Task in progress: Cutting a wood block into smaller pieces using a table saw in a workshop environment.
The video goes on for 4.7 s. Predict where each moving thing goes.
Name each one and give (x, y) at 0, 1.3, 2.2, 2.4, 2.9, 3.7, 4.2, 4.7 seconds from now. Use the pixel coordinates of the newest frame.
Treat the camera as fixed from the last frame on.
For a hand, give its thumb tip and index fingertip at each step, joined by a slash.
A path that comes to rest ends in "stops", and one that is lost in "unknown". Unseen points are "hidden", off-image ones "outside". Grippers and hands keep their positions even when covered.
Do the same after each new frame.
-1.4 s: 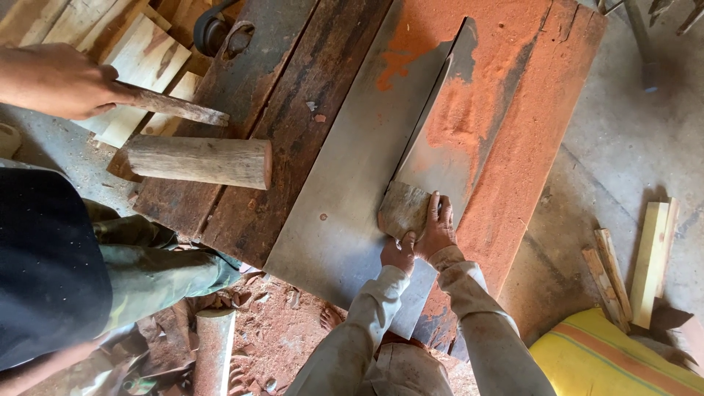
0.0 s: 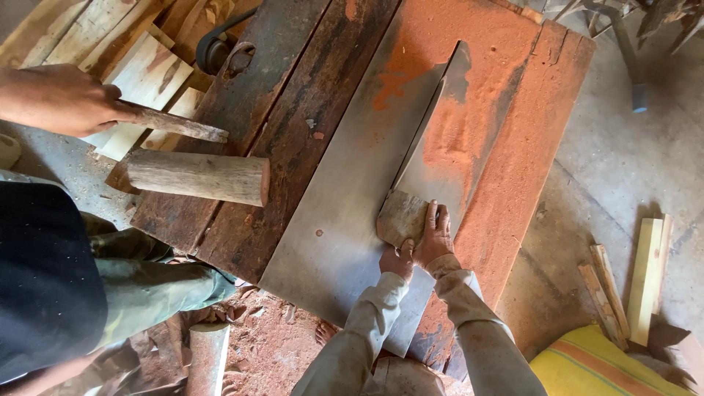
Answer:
short wood block with bark: (401, 218) (405, 213) (406, 207) (406, 207) (406, 202) (411, 211) (379, 384) (398, 377)
left hand: (414, 242)/(399, 241) (417, 232)/(398, 231) (418, 229)/(399, 229) (418, 229)/(401, 231) (417, 227)/(403, 230) (410, 253)/(405, 257) (364, 395)/(359, 347) outside/(379, 382)
right hand: (410, 245)/(433, 197) (413, 238)/(437, 190) (415, 236)/(439, 189) (416, 233)/(439, 185) (416, 228)/(440, 181) (411, 242)/(443, 198) outside/(419, 378) outside/(415, 373)

